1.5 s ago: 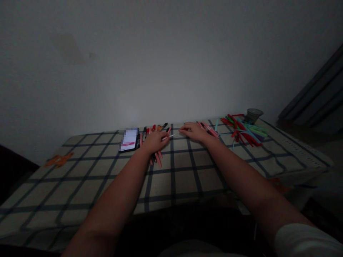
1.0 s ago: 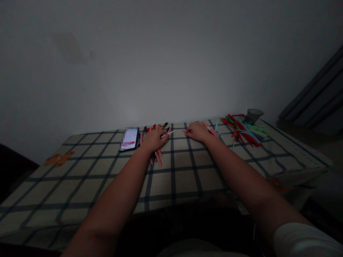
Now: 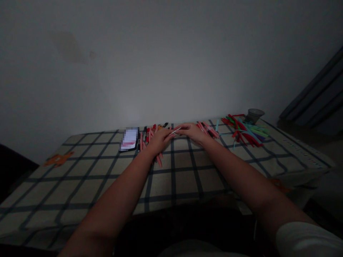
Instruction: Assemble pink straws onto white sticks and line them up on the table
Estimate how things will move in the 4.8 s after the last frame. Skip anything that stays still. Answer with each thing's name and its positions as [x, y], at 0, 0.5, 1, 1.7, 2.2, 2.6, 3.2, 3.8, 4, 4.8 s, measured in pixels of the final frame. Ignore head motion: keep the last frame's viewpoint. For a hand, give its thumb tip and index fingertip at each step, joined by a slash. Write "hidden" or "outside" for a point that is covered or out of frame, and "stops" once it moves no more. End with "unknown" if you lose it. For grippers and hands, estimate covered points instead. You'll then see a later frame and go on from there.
white stick: [176, 131] [184, 124] [182, 131] [182, 131] [181, 128] [181, 127] [177, 131] [172, 132] [172, 133] [174, 133]
right hand: [176, 132]/[174, 130] [189, 115]/[188, 119] [182, 121]/[183, 124] [182, 121]/[184, 124] [184, 119]/[185, 122] [185, 118]/[185, 121] [178, 132]/[176, 131] [186, 133]/[188, 135] [184, 132]/[184, 132] [183, 133]/[180, 132]

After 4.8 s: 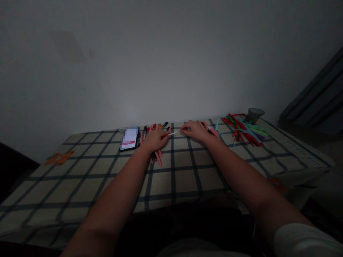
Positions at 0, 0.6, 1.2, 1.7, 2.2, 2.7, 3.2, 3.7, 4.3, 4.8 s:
pink straw tube: hidden hidden [188, 131] [182, 131] [180, 130] [174, 133] stops
right hand: [183, 132]/[180, 132] [180, 133]/[177, 132] [184, 131]/[189, 131] [183, 130]/[183, 129] [181, 132]/[182, 131] [178, 134]/[177, 133] [178, 132]/[178, 132] [177, 134]/[178, 136] [176, 134]/[177, 132] [176, 134]/[178, 136]

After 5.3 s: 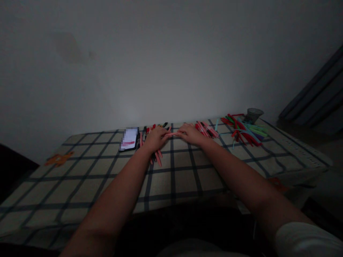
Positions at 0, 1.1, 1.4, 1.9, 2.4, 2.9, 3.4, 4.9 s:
pink straw tube: [173, 134] [158, 130] [158, 130] [158, 129] [167, 135] [173, 126] [176, 134] [206, 126]
left hand: [171, 136]/[171, 135] [138, 122]/[147, 124] [140, 121]/[145, 125] [138, 121]/[145, 126] [144, 120]/[151, 129] [164, 125]/[169, 126] [175, 137]/[176, 134] [170, 140]/[165, 139]
right hand: [175, 135]/[177, 137] [178, 130]/[177, 135] [178, 130]/[177, 136] [177, 130]/[178, 136] [173, 140]/[170, 137] [185, 119]/[182, 124] [177, 127]/[176, 129] [202, 118]/[202, 120]

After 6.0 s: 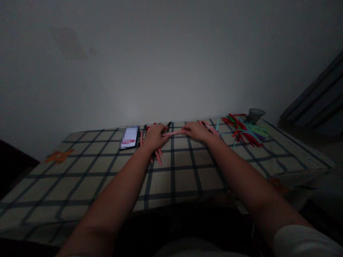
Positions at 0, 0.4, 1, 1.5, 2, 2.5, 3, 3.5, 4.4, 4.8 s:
pink straw tube: [174, 133] [174, 133] [174, 134] [174, 133] [175, 135] [175, 135] [176, 133] [176, 132] [183, 124] [184, 123]
left hand: [170, 135]/[168, 129] [172, 135]/[172, 134] [171, 136]/[172, 135] [172, 136]/[172, 134] [172, 136]/[172, 136] [173, 136]/[172, 137] [172, 135]/[173, 135] [172, 135]/[174, 134] [169, 135]/[170, 132] [169, 135]/[169, 133]
right hand: [181, 132]/[181, 133] [178, 133]/[178, 136] [178, 134]/[178, 137] [179, 134]/[178, 136] [177, 135]/[176, 133] [177, 134]/[179, 136] [177, 134]/[178, 134] [177, 135]/[176, 132] [182, 126]/[180, 124] [183, 125]/[181, 123]

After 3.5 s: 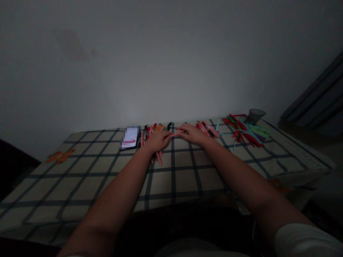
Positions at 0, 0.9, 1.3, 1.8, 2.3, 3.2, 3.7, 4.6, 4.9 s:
pink straw tube: [177, 133] [184, 125] [184, 124] [186, 125] [188, 140] hidden hidden hidden hidden
right hand: [177, 135]/[176, 132] [183, 126]/[181, 125] [183, 125]/[181, 124] [183, 128]/[183, 126] [186, 147]/[185, 146] [187, 133]/[186, 133] [185, 134]/[184, 134] [183, 136]/[181, 136] [182, 137]/[179, 137]

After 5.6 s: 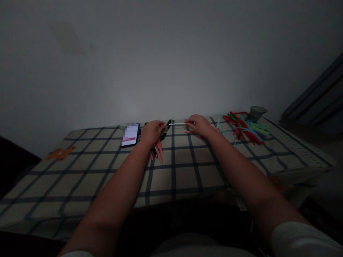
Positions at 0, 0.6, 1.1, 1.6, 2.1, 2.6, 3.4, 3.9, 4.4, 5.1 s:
pink straw tube: [189, 133] [189, 133] [189, 133] hidden hidden hidden [185, 130] [184, 130] [177, 132] [174, 135]
white stick: [177, 124] [178, 126] [178, 124] [175, 129] [176, 129] [177, 133] [173, 132] [173, 132] hidden hidden
left hand: [165, 127]/[165, 125] [168, 129]/[170, 128] [168, 128]/[169, 127] [167, 130]/[169, 128] [169, 132]/[171, 131] [174, 137]/[176, 134] [170, 134]/[171, 134] [170, 135]/[171, 135] [172, 134]/[171, 132] [174, 135]/[173, 134]
right hand: [186, 124]/[185, 124] [186, 126]/[186, 127] [186, 125]/[186, 126] [185, 129]/[184, 129] [184, 130]/[183, 129] [179, 134]/[177, 134] [182, 130]/[185, 130] [182, 130]/[183, 130] [177, 133]/[178, 132] [176, 134]/[178, 137]

